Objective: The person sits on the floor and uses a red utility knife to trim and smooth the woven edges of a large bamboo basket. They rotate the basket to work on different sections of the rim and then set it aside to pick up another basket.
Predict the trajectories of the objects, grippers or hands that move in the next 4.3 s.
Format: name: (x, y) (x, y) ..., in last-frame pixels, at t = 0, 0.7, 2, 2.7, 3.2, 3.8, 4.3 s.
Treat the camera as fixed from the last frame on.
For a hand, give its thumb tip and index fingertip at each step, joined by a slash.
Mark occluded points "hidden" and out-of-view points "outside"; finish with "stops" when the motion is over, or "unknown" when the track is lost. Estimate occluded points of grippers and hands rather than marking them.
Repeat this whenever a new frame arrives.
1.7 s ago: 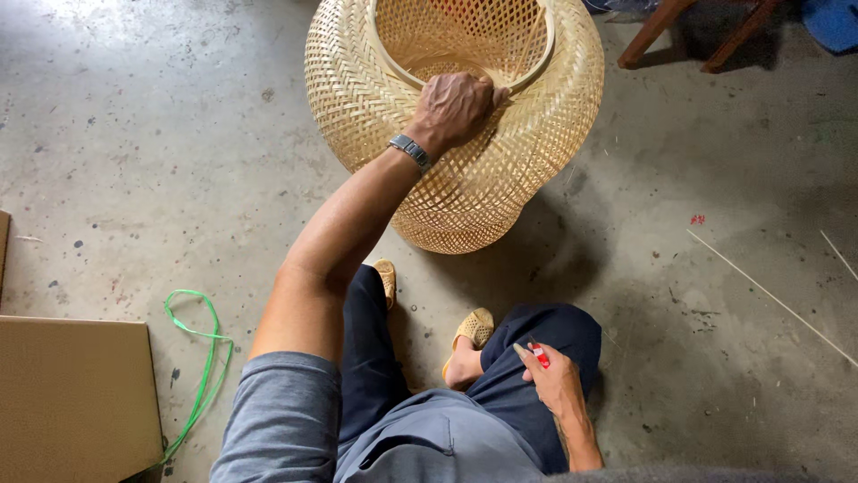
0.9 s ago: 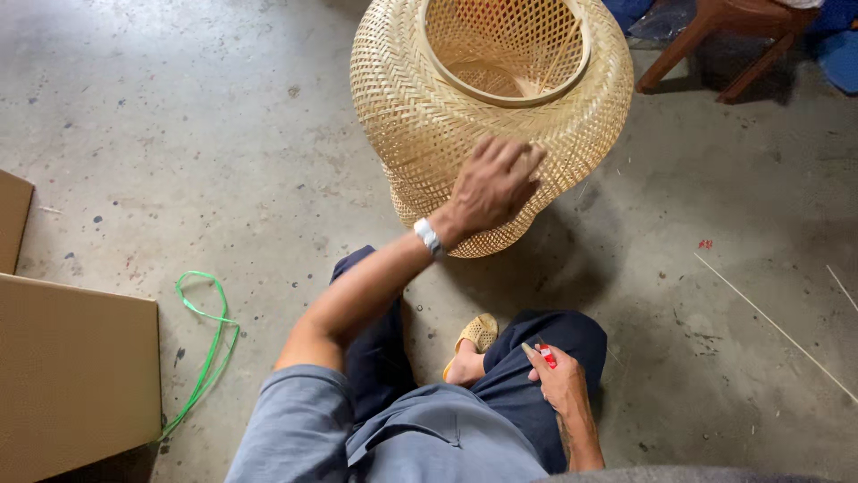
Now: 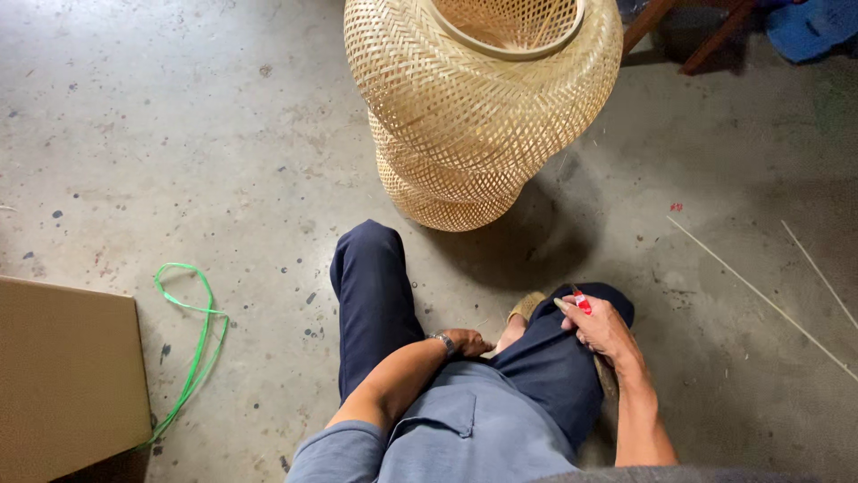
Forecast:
red utility knife: (583, 305) (574, 303) (756, 444) hidden hidden hidden hidden
round woven bamboo basket: hidden hidden outside outside outside (695, 335) (634, 296)
left hand: (499, 350)/(491, 352) (495, 387)/(486, 388) (520, 428)/(532, 426) (501, 387)/(487, 384) (501, 380)/(488, 368) (505, 316)/(509, 309) (477, 305)/(492, 288)
right hand: (558, 302)/(558, 298) (560, 284)/(548, 289) (725, 433)/(716, 427) outside (478, 351)/(496, 347) (471, 371)/(488, 368) (544, 328)/(559, 330)

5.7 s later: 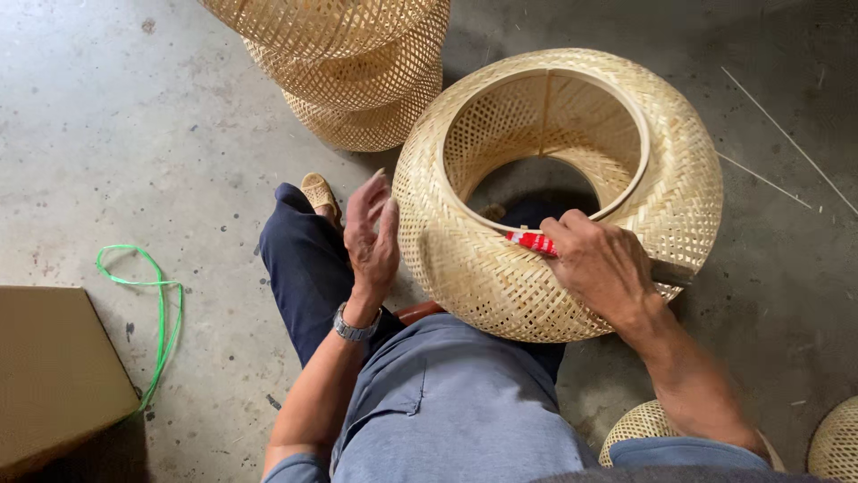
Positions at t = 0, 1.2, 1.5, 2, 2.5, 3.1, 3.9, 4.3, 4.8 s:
red utility knife: (539, 244) (518, 303) (712, 247) (603, 294) (579, 278) (534, 298) (543, 285) (578, 279) (570, 241)
round woven bamboo basket: (558, 192) (549, 156) (568, 123) (455, 130) (416, 173) (374, 180) (362, 181) (333, 186) (342, 188)
left hand: (395, 205)/(381, 181) (490, 46)/(516, 53) (505, 52)/(527, 66) (490, 138)/(505, 155) (434, 181)/(456, 178) (395, 203)/(416, 199) (403, 211)/(415, 208) (396, 208)/(413, 186) (408, 212)/(431, 197)
right hand: (553, 244)/(562, 241) (530, 298)/(525, 265) (661, 229)/(724, 207) (571, 270)/(610, 243) (538, 275)/(579, 236) (501, 297)/(519, 265) (511, 285)/(527, 273) (543, 278)/(549, 267) (527, 231)/(541, 211)

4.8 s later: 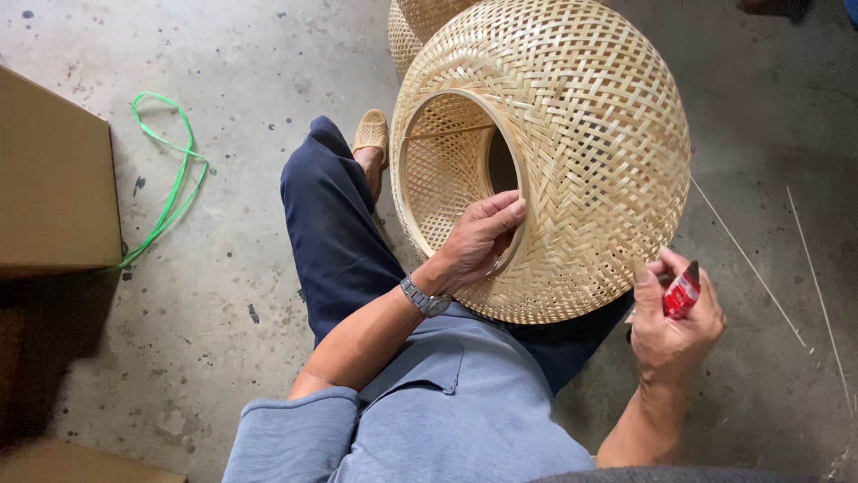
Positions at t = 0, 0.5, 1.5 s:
red utility knife: (681, 294) (563, 250) (728, 218)
left hand: (518, 203)/(543, 196) (528, 216)/(554, 209) (560, 173)/(580, 158)
right hand: (638, 268)/(658, 254) (554, 245)/(571, 204) (707, 226)/(709, 181)

